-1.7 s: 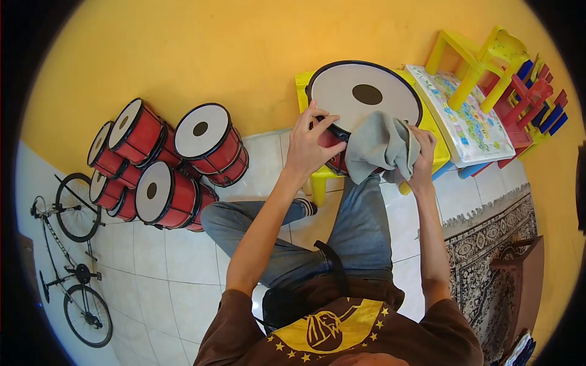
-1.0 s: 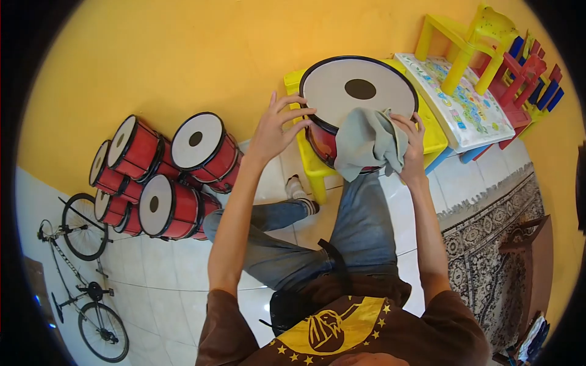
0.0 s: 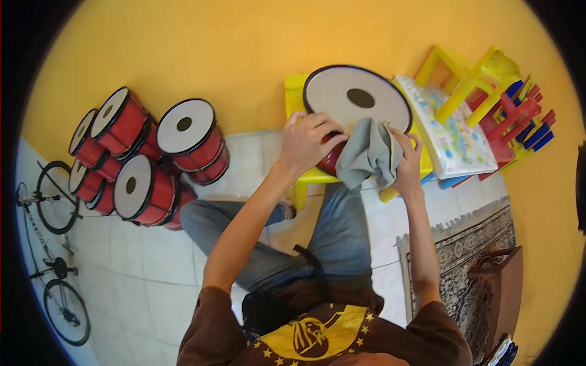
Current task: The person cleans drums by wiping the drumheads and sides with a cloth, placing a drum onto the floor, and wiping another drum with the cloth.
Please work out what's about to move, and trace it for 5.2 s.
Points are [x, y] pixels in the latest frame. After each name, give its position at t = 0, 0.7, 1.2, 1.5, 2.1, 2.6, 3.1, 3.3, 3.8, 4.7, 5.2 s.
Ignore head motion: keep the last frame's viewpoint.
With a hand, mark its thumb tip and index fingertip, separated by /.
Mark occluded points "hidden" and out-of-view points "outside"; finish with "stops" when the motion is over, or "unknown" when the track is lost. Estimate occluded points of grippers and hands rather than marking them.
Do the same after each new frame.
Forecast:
red drum with white head: [358, 112] [352, 107] [348, 103] [349, 103] [346, 107] [343, 108] [346, 115] [349, 115] [347, 118] [355, 117] [354, 120]
gray-green cloth: [370, 153] [374, 177] [351, 113] [342, 99] [342, 79] [358, 89] [336, 89] [333, 110] [367, 90] [372, 86] [320, 94]
left hand: [340, 137]/[337, 133] [331, 147]/[339, 128] [356, 159]/[338, 123] [359, 164]/[324, 122] [358, 164]/[324, 125] [355, 163]/[324, 124] [354, 162]/[322, 123] [353, 162]/[323, 125] stops
right hand: [380, 158]/[383, 134] [389, 185]/[377, 162] [368, 118]/[361, 98] [340, 103]/[346, 89] [336, 89]/[346, 81] [350, 94]/[362, 90] [328, 95]/[345, 88] [331, 119]/[341, 108] [358, 95]/[379, 99] [378, 73]/[383, 67] [336, 104]/[333, 95]

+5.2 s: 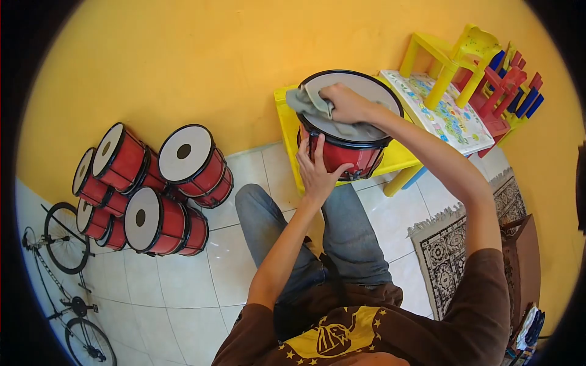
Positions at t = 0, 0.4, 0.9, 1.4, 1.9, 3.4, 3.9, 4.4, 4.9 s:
gray-green cloth: [311, 103] [314, 100] [401, 131] [330, 122] [380, 139] [348, 91] [380, 144] [389, 100] [320, 119]
right hand: [328, 111]/[324, 102] [318, 104]/[314, 89] [378, 103]/[382, 100] [293, 94]/[303, 91] [338, 127]/[349, 124] [315, 79]/[328, 73] [333, 129]/[346, 124] [364, 80]/[375, 80] [295, 107]/[304, 104]

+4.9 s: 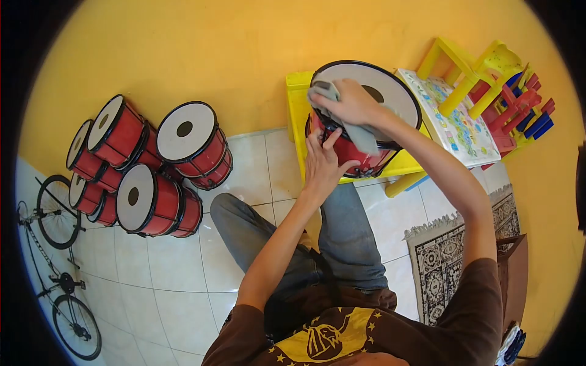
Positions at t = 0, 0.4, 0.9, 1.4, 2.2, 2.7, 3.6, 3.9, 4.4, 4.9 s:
gray-green cloth: [339, 112] [388, 98] [347, 85] [346, 82] [364, 81] [342, 74] [343, 73] [357, 116] [322, 80] [307, 82]
right hand: [315, 96]/[323, 94] [380, 94]/[385, 81] [350, 97]/[343, 85] [353, 86]/[350, 78] [369, 88]/[368, 83] [349, 82]/[352, 76] [349, 78]/[352, 78] [366, 124]/[360, 108] [320, 84]/[321, 76] [296, 92]/[304, 80]

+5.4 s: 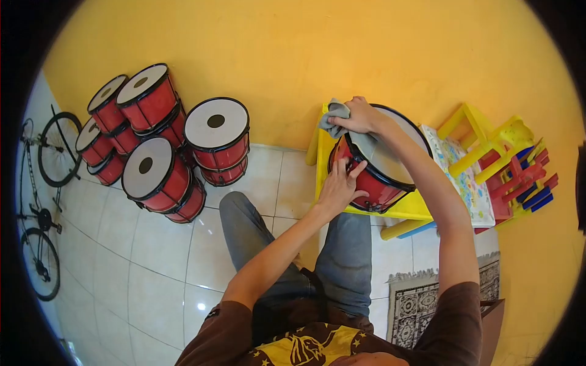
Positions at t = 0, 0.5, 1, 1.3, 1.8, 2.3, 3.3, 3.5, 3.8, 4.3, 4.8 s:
red drum with white head: [381, 159] [373, 161] [372, 156] [377, 157] [384, 157] [387, 158] [391, 162] [394, 163] [397, 164] [406, 166] [405, 166]
gray-green cloth: [341, 121] [343, 115] [387, 114] [374, 106] [413, 139] [419, 149] [422, 170] [427, 182] [410, 229] [408, 215] [413, 211]
left hand: [367, 193]/[366, 161] [367, 196]/[365, 163] [367, 195]/[364, 162] [368, 196]/[365, 163] [367, 195]/[366, 163] [370, 196]/[364, 162] [369, 199]/[363, 163] [371, 200]/[365, 164] [371, 201]/[366, 165] [407, 177]/[413, 163] [400, 179]/[412, 170]
right hand: [330, 123]/[339, 116] [331, 116]/[344, 113] [371, 94]/[369, 96] [363, 89]/[363, 93] [407, 113]/[417, 122] [408, 120]/[418, 124] [437, 144]/[436, 146] [456, 169]/[449, 167] [443, 221]/[435, 212] [409, 207]/[411, 202] [423, 205]/[419, 198]

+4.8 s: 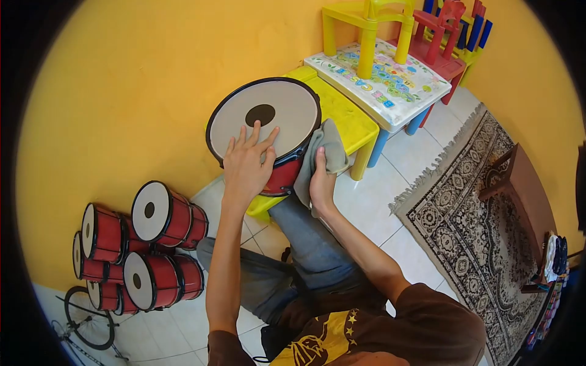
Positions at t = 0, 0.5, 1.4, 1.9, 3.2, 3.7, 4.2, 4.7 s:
red drum with white head: [265, 133] [262, 134] [258, 136] [258, 136] [253, 151] stops
gray-green cloth: [322, 157] [326, 159] [322, 152] [318, 160] [317, 172] [321, 159] [319, 162] [320, 164]
left hand: [270, 149]/[276, 128] [268, 149]/[276, 127] [265, 149]/[272, 127] [266, 150]/[273, 128] [235, 137]/[210, 126] [234, 139]/[208, 129] stops
right hand: [323, 146]/[322, 138] [323, 148]/[327, 139] [318, 135]/[324, 124] [311, 152]/[318, 141] [309, 169]/[315, 158] [312, 154]/[315, 146] [309, 156]/[312, 147] [311, 148]/[313, 137]

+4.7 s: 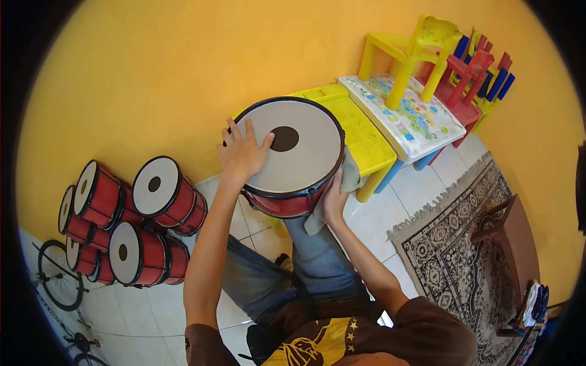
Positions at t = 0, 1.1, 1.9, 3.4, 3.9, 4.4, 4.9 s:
gray-green cloth: [344, 178] [349, 163] [340, 164] [327, 190] [339, 165] [342, 152] [337, 189]
left hand: [271, 135]/[244, 120] [284, 141]/[255, 110] unknown
right hand: [340, 161]/[342, 152] [343, 150]/[346, 137] [340, 145]/[341, 138] [329, 176]/[331, 169] [338, 152]/[343, 145] [340, 137]/[340, 132] [336, 171]/[335, 167]

